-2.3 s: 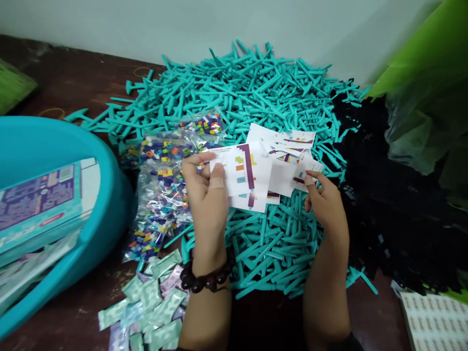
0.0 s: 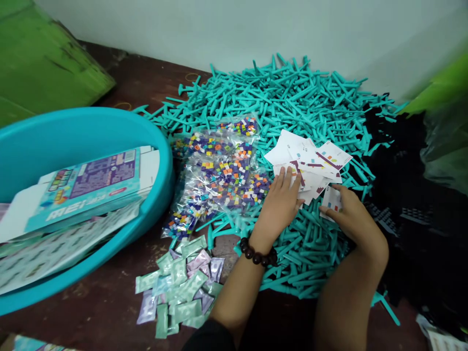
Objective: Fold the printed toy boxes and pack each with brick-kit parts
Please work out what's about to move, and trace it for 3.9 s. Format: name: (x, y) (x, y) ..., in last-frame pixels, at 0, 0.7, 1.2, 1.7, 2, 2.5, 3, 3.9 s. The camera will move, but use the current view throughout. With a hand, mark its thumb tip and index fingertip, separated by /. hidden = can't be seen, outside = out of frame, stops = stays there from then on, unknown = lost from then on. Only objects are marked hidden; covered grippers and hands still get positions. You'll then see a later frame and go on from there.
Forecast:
single white instruction card: (331, 200) (349, 182) (323, 182) (324, 188) stops
left hand: (300, 199)/(300, 174) (303, 198)/(297, 173) (268, 170)/(271, 153) (169, 193)/(162, 182) (145, 215)/(149, 208) outside outside outside
right hand: (322, 205)/(330, 186) (356, 181)/(379, 170) (326, 183)/(327, 175) (331, 205)/(327, 182) (323, 225)/(321, 194) (307, 229)/(314, 194) (295, 237)/(303, 196) outside/(225, 325)

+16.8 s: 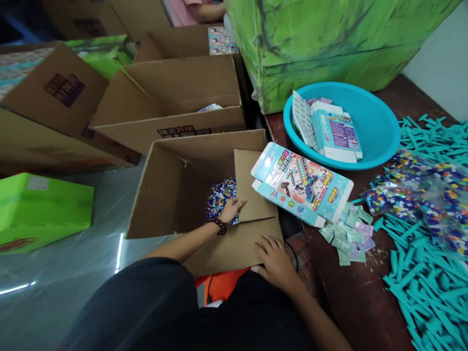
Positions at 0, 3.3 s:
open brown cardboard carton: (205, 200) (198, 191)
left hand: (250, 196)/(251, 198) (220, 213)/(217, 215)
right hand: (254, 265)/(254, 244) (268, 260)/(260, 257)

